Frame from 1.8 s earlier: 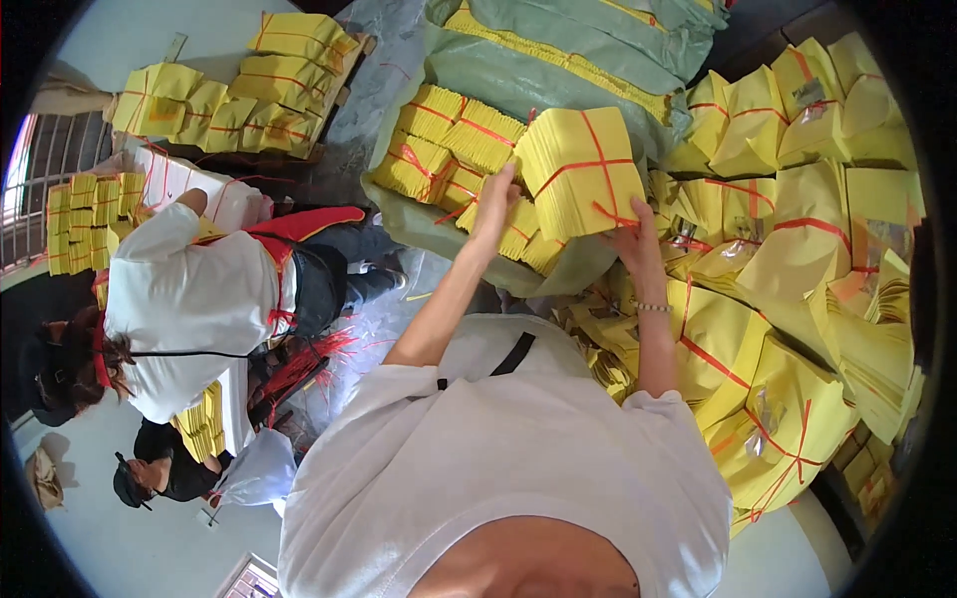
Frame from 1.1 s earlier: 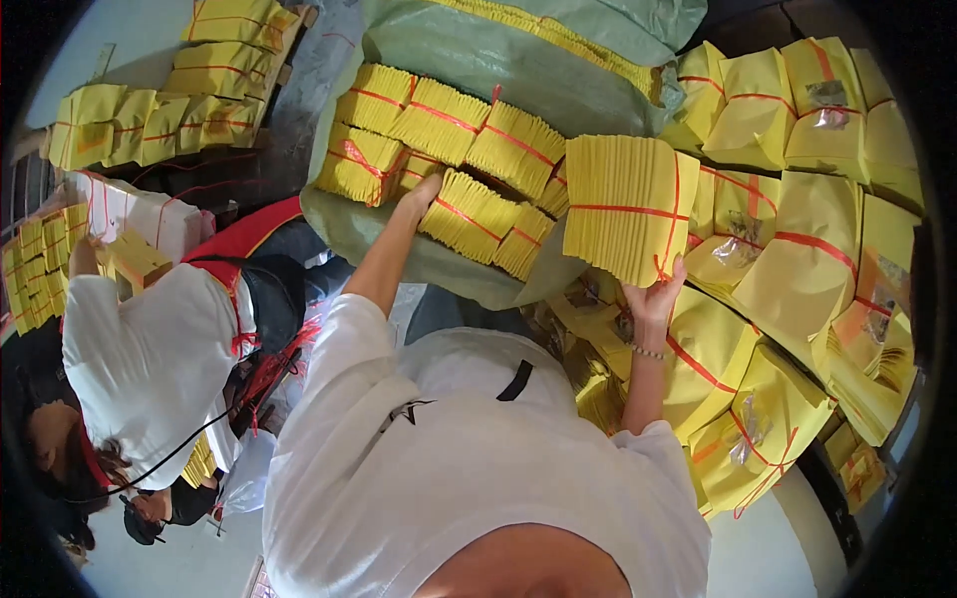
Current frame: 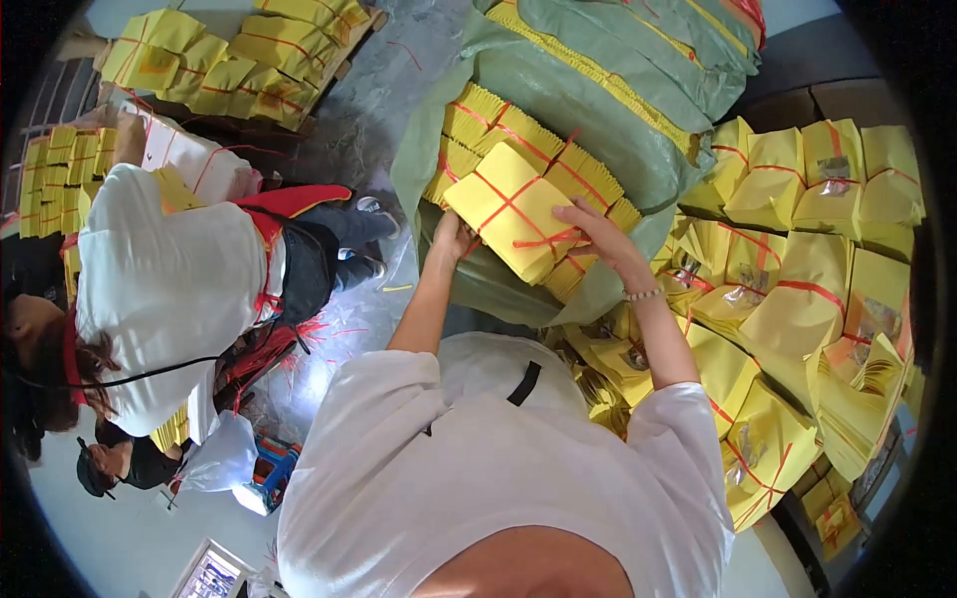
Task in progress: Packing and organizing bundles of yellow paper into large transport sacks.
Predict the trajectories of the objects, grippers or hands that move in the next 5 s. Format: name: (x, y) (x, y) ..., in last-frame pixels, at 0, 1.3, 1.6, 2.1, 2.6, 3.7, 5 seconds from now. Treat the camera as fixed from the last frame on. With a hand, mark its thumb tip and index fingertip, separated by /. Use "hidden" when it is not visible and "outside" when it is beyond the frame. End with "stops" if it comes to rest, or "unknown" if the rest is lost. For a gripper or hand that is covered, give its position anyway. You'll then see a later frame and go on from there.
yellow paper bundle tied with red string: (511, 209) (503, 230) (505, 231) (507, 238) (489, 231) (480, 215) (467, 203)
left hand: (463, 197)/(475, 196) (453, 197)/(457, 191) (456, 203)/(461, 195) (459, 206)/(467, 202) (446, 203)/(454, 196) (474, 208)/(460, 184) (473, 181)/(453, 171)
right hand: (558, 212)/(572, 201) (478, 173)/(481, 174) (479, 176)/(489, 175) (484, 178)/(493, 182) (468, 173)/(488, 178) (518, 245)/(527, 228) (485, 235)/(515, 221)

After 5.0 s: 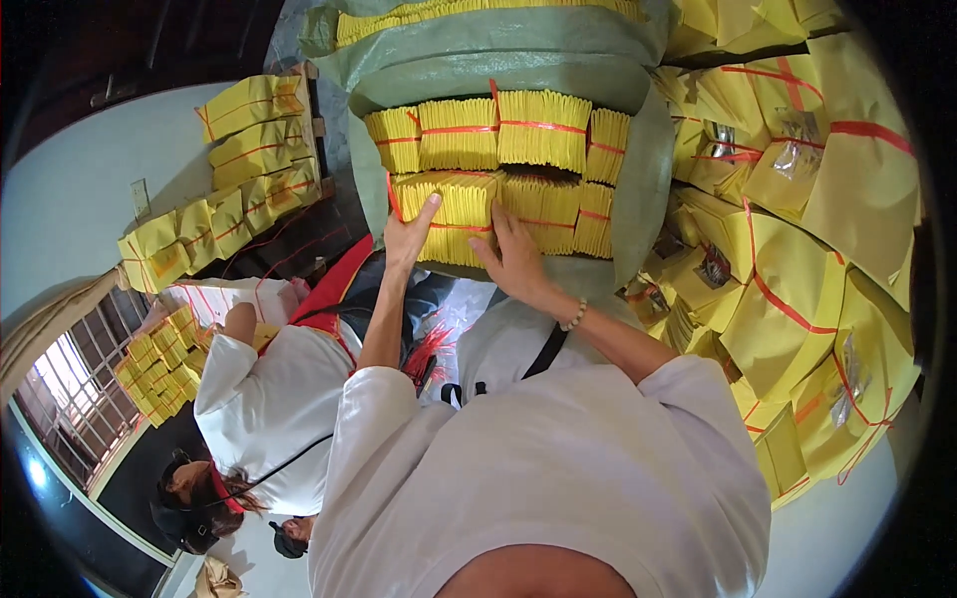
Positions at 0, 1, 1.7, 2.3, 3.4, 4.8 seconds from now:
yellow paper bundle tied with red string: (446, 218) (454, 208) (458, 206) (462, 207) (463, 207) (437, 211)
left hand: (436, 196)/(422, 191) (446, 187)/(416, 183) (505, 207)/(414, 172) (481, 211)/(413, 179) (491, 222)/(427, 183) (432, 208)/(392, 170)
right hand: (474, 241)/(501, 202) (477, 227)/(500, 195) (510, 206)/(511, 170) (517, 219)/(518, 185) (522, 220)/(518, 193) (435, 237)/(428, 215)

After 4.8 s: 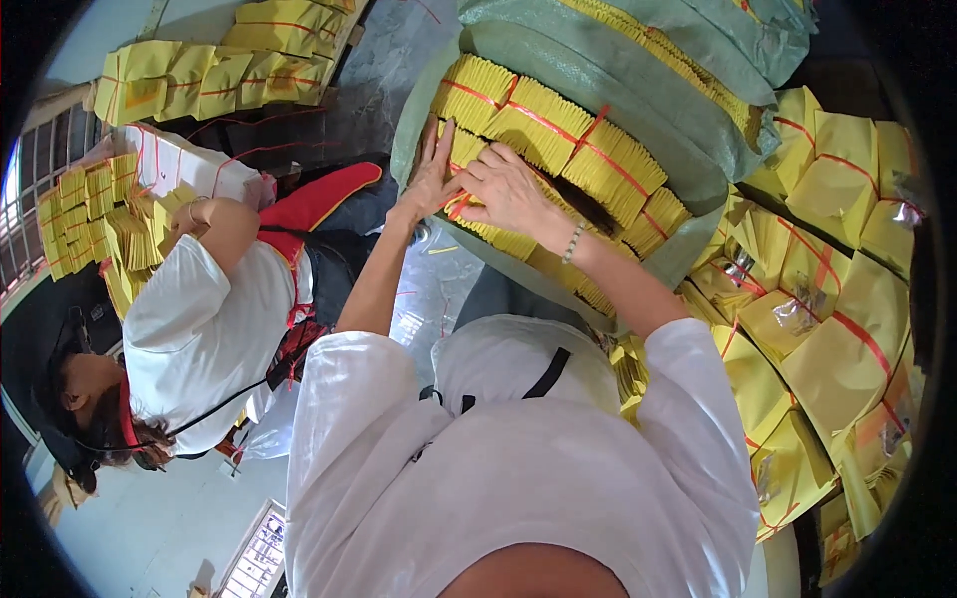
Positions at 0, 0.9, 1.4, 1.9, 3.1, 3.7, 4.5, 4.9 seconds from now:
yellow paper bundle tied with red string: (481, 187) (478, 180) (479, 182) (490, 188) (498, 183) (497, 187) (496, 187) (503, 197)
left hand: (463, 178)/(451, 120) (462, 169)/(447, 120) (452, 171)/(446, 120) (453, 162)/(444, 117) (482, 152)/(482, 144) (479, 149)/(474, 138) (507, 214)/(513, 163) (511, 225)/(518, 180)
right hand: (465, 211)/(469, 186) (455, 202)/(462, 180) (450, 209)/(453, 186) (449, 202)/(456, 176) (499, 185)/(511, 143) (530, 184)/(537, 153) (525, 267)/(521, 224) (535, 271)/(531, 236)

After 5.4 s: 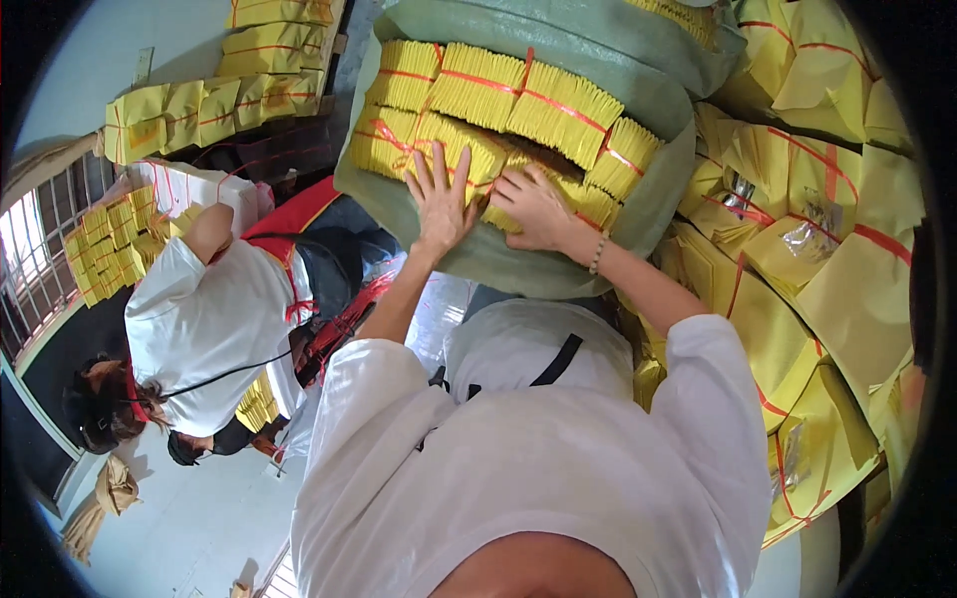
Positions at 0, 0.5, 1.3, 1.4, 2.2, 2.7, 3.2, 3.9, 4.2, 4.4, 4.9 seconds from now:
yellow paper bundle tied with red string: (456, 161) (460, 151) (460, 150) (458, 149) (463, 149) (468, 138) (481, 134) (477, 137) (444, 143) (447, 149) (458, 143)
left hand: (474, 201)/(465, 148) (482, 195)/(480, 135) (466, 139)/(427, 109) (426, 143)/(393, 120) (406, 162)/(386, 114) (409, 153)/(394, 108) (406, 150)/(389, 108) (414, 146)/(395, 105) (410, 148)/(389, 111) (440, 131)/(401, 101) (447, 118)/(411, 90)
right hand: (510, 235)/(499, 201) (510, 222)/(499, 179) (499, 187)/(507, 136) (495, 172)/(500, 127) (452, 190)/(432, 161) (445, 175)/(429, 147) (460, 167)/(452, 159) (457, 164)/(451, 159) (443, 177)/(424, 145) (470, 173)/(469, 126) (473, 178)/(479, 130)

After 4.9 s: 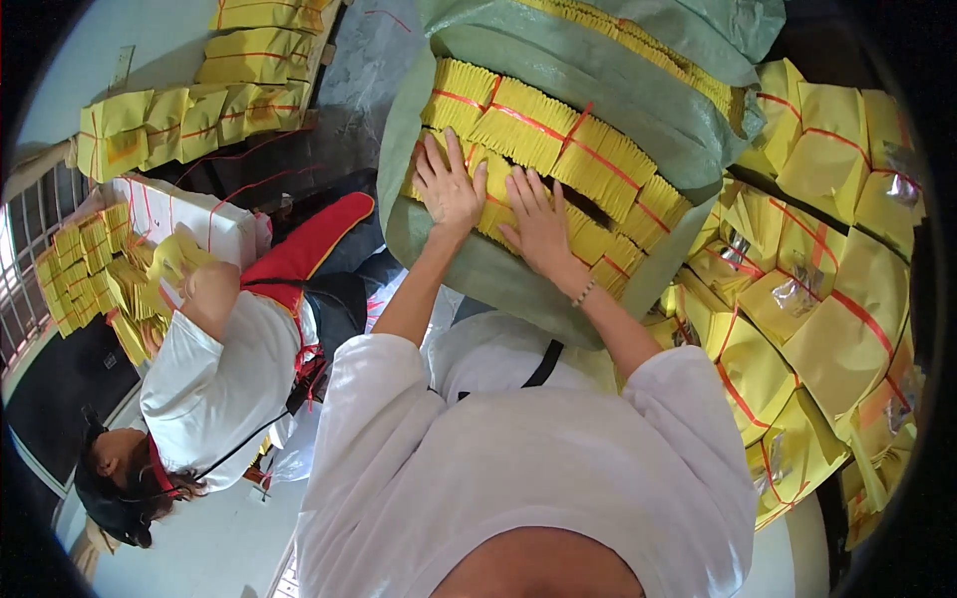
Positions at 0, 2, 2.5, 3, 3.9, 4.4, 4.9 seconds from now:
yellow paper bundle tied with red string: (496, 194) (491, 202) (488, 214) (488, 214) hidden hidden hidden
left hand: (480, 165)/(446, 132) (505, 224)/(485, 172) (390, 166)/(358, 151) (375, 161)/(378, 146) (294, 439)/(288, 436) (397, 436)/(395, 433) (412, 443)/(410, 438)
right hand: (503, 227)/(514, 181) (515, 236)/(519, 199) (665, 262)/(695, 254) (668, 231)/(687, 217) (392, 372)/(381, 370) (357, 414)/(353, 412) (356, 428)/(353, 428)

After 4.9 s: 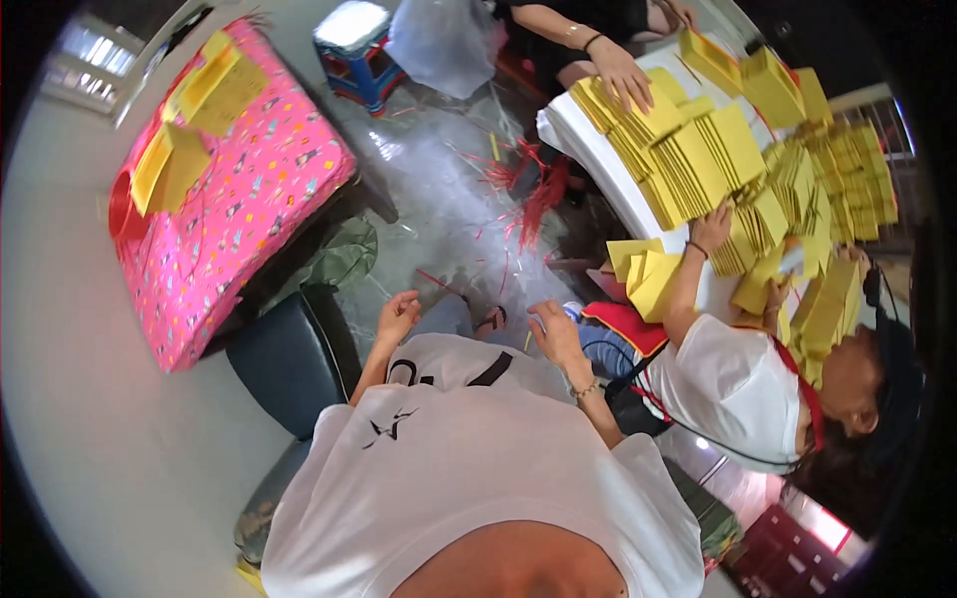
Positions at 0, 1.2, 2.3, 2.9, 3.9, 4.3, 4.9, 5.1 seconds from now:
loose yellow paper sheets: (646, 275) (646, 275) (646, 275) (637, 284) (643, 268) (652, 215) (717, 49) (717, 49)
left hand: (417, 306)/(418, 297) (408, 263)/(409, 252) (496, 190)/(508, 184) (515, 259)/(523, 259) (620, 276)/(628, 280) (586, 214)/(612, 231) (547, 182)/(549, 195) (529, 228)/(529, 234)
right hand: (536, 323)/(535, 312) (617, 180)/(626, 171) (694, 178)/(720, 191) (634, 301)/(632, 299) (629, 297)/(627, 294) (617, 252)/(615, 245) (578, 157)/(583, 156) (544, 287)/(548, 285)

